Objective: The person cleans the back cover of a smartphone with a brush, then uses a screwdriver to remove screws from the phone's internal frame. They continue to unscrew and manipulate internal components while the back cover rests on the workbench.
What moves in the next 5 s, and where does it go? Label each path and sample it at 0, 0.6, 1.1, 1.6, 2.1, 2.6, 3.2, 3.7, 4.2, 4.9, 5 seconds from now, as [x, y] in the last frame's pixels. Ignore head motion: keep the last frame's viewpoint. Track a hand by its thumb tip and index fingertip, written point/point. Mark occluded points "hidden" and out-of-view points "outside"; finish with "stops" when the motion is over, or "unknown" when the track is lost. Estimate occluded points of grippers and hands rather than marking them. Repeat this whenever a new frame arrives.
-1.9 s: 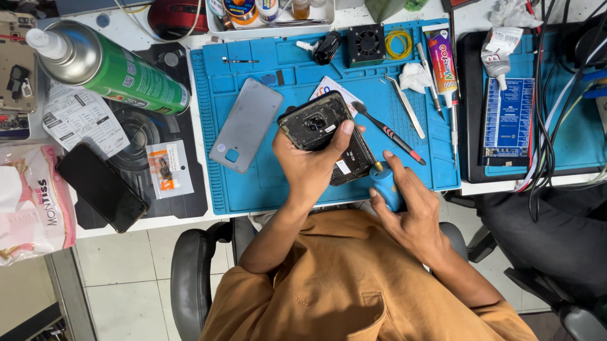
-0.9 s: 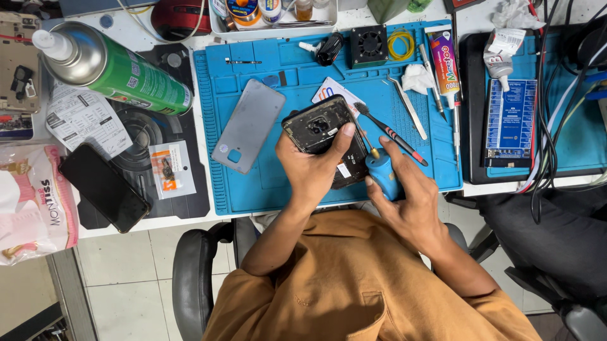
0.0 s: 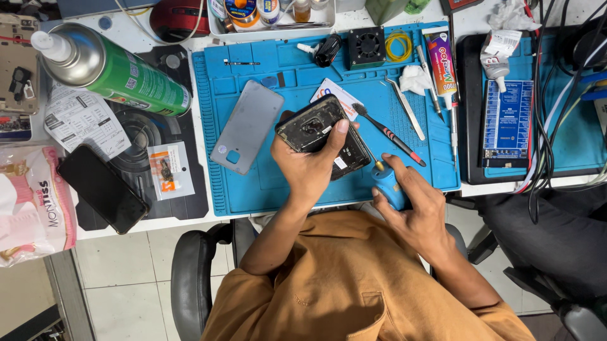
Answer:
opened black smartphone body: [325, 140] [324, 142] [324, 143] [338, 157] [336, 159] [339, 164] [319, 166] [313, 168] stops
blue electric screwdriver-like rotary tool: [386, 183] [384, 179] [385, 173] [400, 151] [426, 169] [431, 160] [438, 160] [439, 169] [432, 168] stops
left hand: [346, 122]/[342, 114] [345, 127]/[337, 119] [347, 128]/[337, 120] [365, 143]/[358, 124] [349, 135]/[348, 114] [356, 142]/[338, 114] [345, 154]/[338, 119] [348, 161]/[339, 115] [360, 158]/[344, 126] [355, 147]/[339, 122] [353, 147]/[337, 125]
right hand: [375, 188]/[387, 156] [373, 186]/[385, 151] [373, 181]/[386, 144] [390, 162]/[400, 121] [417, 181]/[422, 134] [426, 172]/[423, 128] [437, 178]/[424, 136] [438, 184]/[427, 146] [428, 184]/[418, 143] [427, 188]/[418, 146] [425, 188]/[417, 147]

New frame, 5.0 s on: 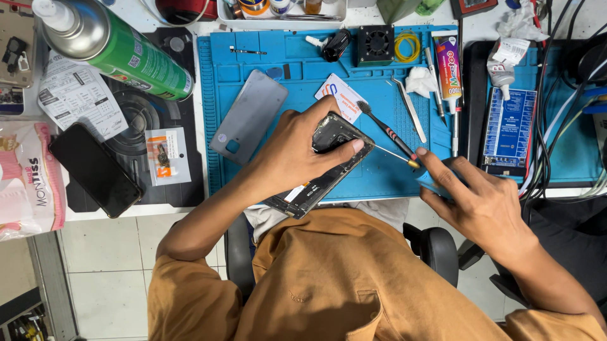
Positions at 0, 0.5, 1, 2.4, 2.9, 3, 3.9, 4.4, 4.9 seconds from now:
opened black smartphone body: [317, 167] [323, 174] [321, 167] [325, 170] [331, 177] [329, 168] [333, 174] [325, 176] [327, 178]
blue electric screwdriver-like rotary tool: [432, 176] [418, 167] [427, 172] [422, 169] [431, 159] [433, 172] [440, 167] [431, 161] [432, 159]
left hand: [359, 147]/[344, 123] [370, 157]/[353, 133] [360, 142]/[342, 128] [364, 144]/[344, 134] [368, 156]/[350, 141] [369, 142]/[348, 129] [373, 166]/[352, 138] [373, 171]/[352, 147] [376, 178]/[348, 69]
right hand: [424, 191]/[420, 150] [415, 184]/[410, 141] [422, 187]/[418, 145] [415, 185]/[413, 144] [420, 169]/[425, 129] [422, 179]/[425, 143] [427, 174]/[432, 138] [427, 178]/[419, 139] [430, 176]/[424, 138]

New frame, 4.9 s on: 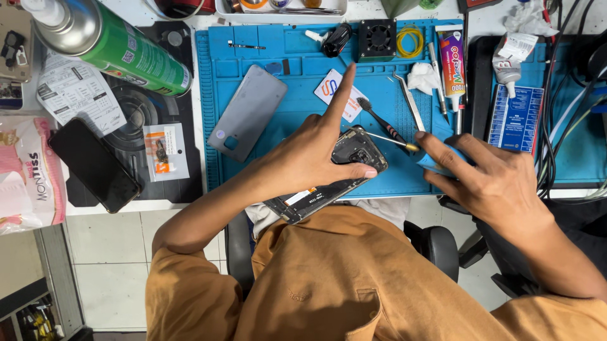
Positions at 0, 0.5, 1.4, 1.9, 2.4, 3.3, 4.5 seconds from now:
opened black smartphone body: [325, 176] [331, 180] [276, 98] [277, 92] [284, 93] [284, 90] [299, 95]
blue electric screwdriver-like rotary tool: [432, 157] [411, 143] [378, 169] [398, 176] [413, 167] [418, 165] [415, 162]
left hand: [374, 176]/[347, 66] [378, 188]/[351, 71] [310, 119]/[250, 77] [334, 127]/[259, 79] [339, 135]/[271, 75] [342, 132]/[265, 73] [347, 138]/[289, 75]
right hand: [429, 175]/[423, 136] [385, 169]/[392, 131] [365, 177]/[389, 127] [387, 180]/[398, 144] [401, 177]/[410, 136] [406, 177]/[409, 132] [404, 175]/[406, 130]

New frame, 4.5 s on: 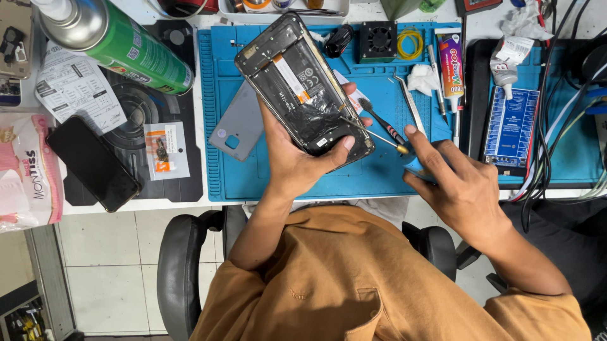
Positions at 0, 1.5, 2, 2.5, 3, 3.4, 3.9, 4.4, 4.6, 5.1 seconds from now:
opened black smartphone body: [304, 93] [323, 109] [329, 116] [317, 112] [318, 115] [323, 116] [342, 137] [327, 160] [326, 164] [334, 164]
blue electric screwdriver-like rotary tool: [418, 162] [411, 152] [413, 147] [407, 159] [403, 157] [405, 152] [434, 146] [433, 179] stops
left hand: [351, 137]/[295, 73] [358, 126]/[332, 91] [364, 135]/[339, 97] [353, 124]/[324, 100] [353, 122]/[327, 101] [356, 127]/[328, 100] [357, 159]/[341, 106] [323, 183]/[339, 129] [326, 187]/[338, 135] [364, 187]/[377, 164]
right hand: [406, 175]/[410, 129] [399, 166]/[401, 119] [403, 161]/[408, 110] [393, 169]/[401, 123] [391, 167]/[397, 121] [391, 165]/[399, 115] [411, 149]/[435, 106] [416, 193]/[429, 157] [420, 201]/[429, 163] [422, 205]/[420, 158]

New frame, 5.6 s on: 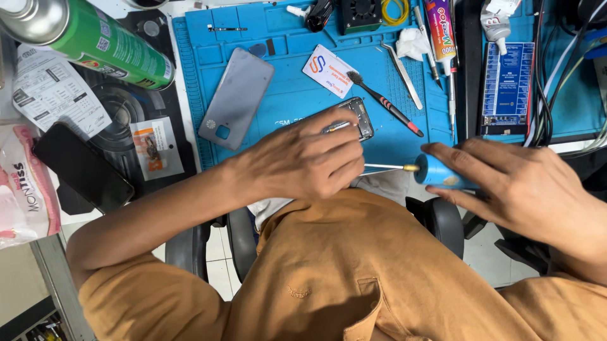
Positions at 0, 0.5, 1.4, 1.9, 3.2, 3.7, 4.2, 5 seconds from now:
opened black smartphone body: [330, 131] [330, 131] [330, 131] [330, 131] [327, 130] [329, 140] [303, 95] [294, 95]
blue electric screwdriver-like rotary tool: [440, 172] [438, 192] [446, 211] [520, 162] [423, 124] [431, 133] [370, 176] [376, 174]
left hand: [351, 158]/[336, 160] [334, 182]/[327, 181] [356, 204]/[330, 198] [293, 111]/[291, 111] [333, 147]/[321, 112] [345, 153]/[336, 122] [336, 116]/[304, 58] [337, 113]/[285, 71]
right hand: [442, 194]/[435, 146] [439, 218]/[428, 168] [454, 236]/[440, 181] [495, 180]/[514, 149] [406, 135]/[419, 103] [413, 140]/[434, 99] [360, 185]/[376, 135] [367, 180]/[383, 135]

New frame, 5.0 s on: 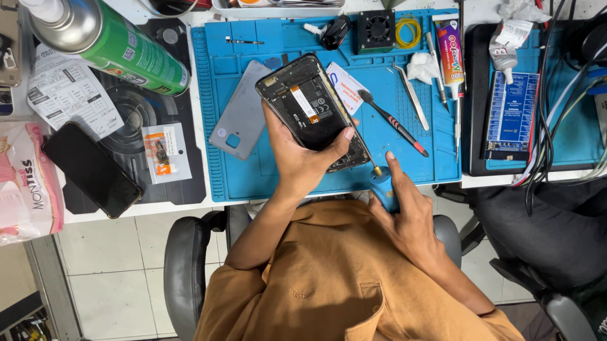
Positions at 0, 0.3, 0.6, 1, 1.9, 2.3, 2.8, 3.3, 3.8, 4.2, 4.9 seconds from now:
opened black smartphone body: [314, 113] [321, 119] [316, 119] [314, 120] [321, 124] [317, 120] [319, 121] [319, 122] [319, 123] [315, 121] [325, 134]
blue electric screwdriver-like rotary tool: [383, 189] [387, 181] [404, 180] [393, 175] [397, 168] [393, 181] [388, 181] [390, 174] [401, 167] [407, 172] [412, 159]
left hand: [352, 130]/[303, 85] [357, 133]/[315, 93] [354, 140]/[312, 98] [352, 133]/[313, 95] [358, 139]/[321, 96] [354, 132]/[310, 95] [354, 130]/[312, 99] [353, 129]/[311, 100] [353, 132]/[318, 93] [350, 130]/[313, 90] [354, 133]/[324, 96]
right hand: [373, 194]/[392, 151] [376, 186]/[396, 143] [389, 180]/[412, 141] [382, 184]/[395, 143] [387, 177]/[397, 139] [382, 182]/[394, 147] [376, 182]/[391, 148] [378, 179]/[390, 142] [386, 177]/[397, 134] [394, 177]/[407, 137] [398, 169]/[407, 127]

